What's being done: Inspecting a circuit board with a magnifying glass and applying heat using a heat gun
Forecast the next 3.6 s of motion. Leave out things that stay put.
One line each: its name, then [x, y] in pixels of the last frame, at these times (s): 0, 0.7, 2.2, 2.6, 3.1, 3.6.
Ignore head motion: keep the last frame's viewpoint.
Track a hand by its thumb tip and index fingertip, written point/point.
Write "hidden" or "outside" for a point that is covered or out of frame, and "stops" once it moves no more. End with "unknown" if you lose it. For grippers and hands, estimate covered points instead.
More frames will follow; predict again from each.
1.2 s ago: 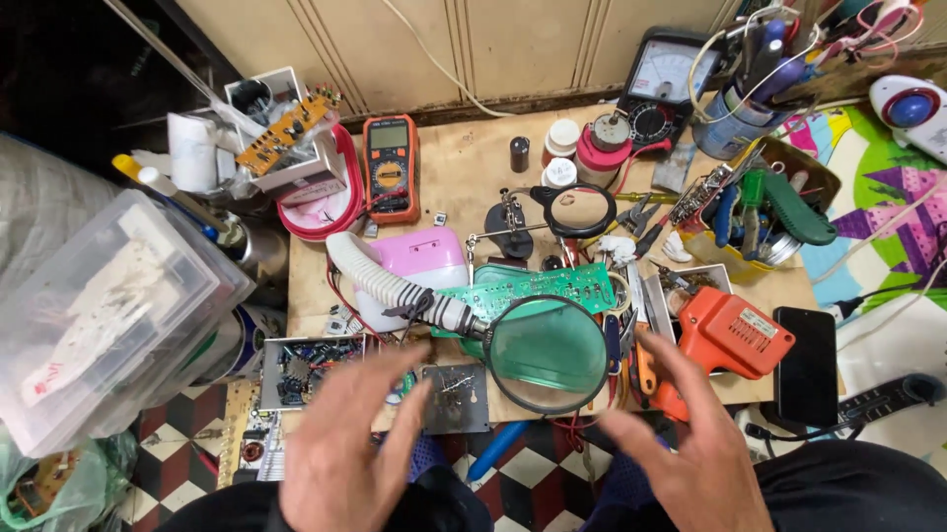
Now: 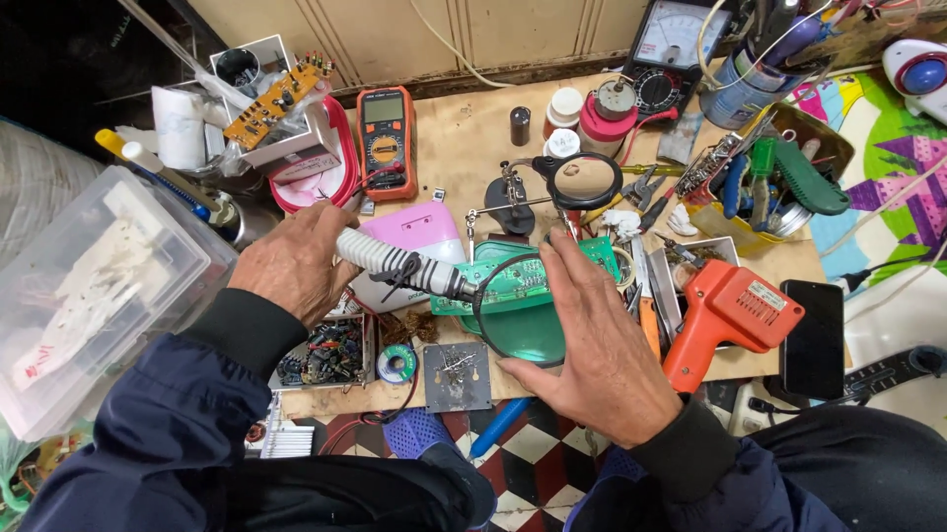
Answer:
magnifying glass on white flexible arm: [530, 309] [514, 306] [515, 301] [527, 311] [522, 316] [508, 311]
left hand: [355, 256]/[347, 214] [344, 249]/[335, 210] [347, 244]/[346, 205] [350, 243]/[343, 201] [345, 241]/[331, 197] [354, 303]/[339, 282]
right hand: [505, 361]/[542, 244] [489, 356]/[523, 244] [512, 361]/[567, 239] [525, 373]/[581, 268] [508, 370]/[567, 258] [473, 333]/[498, 245]

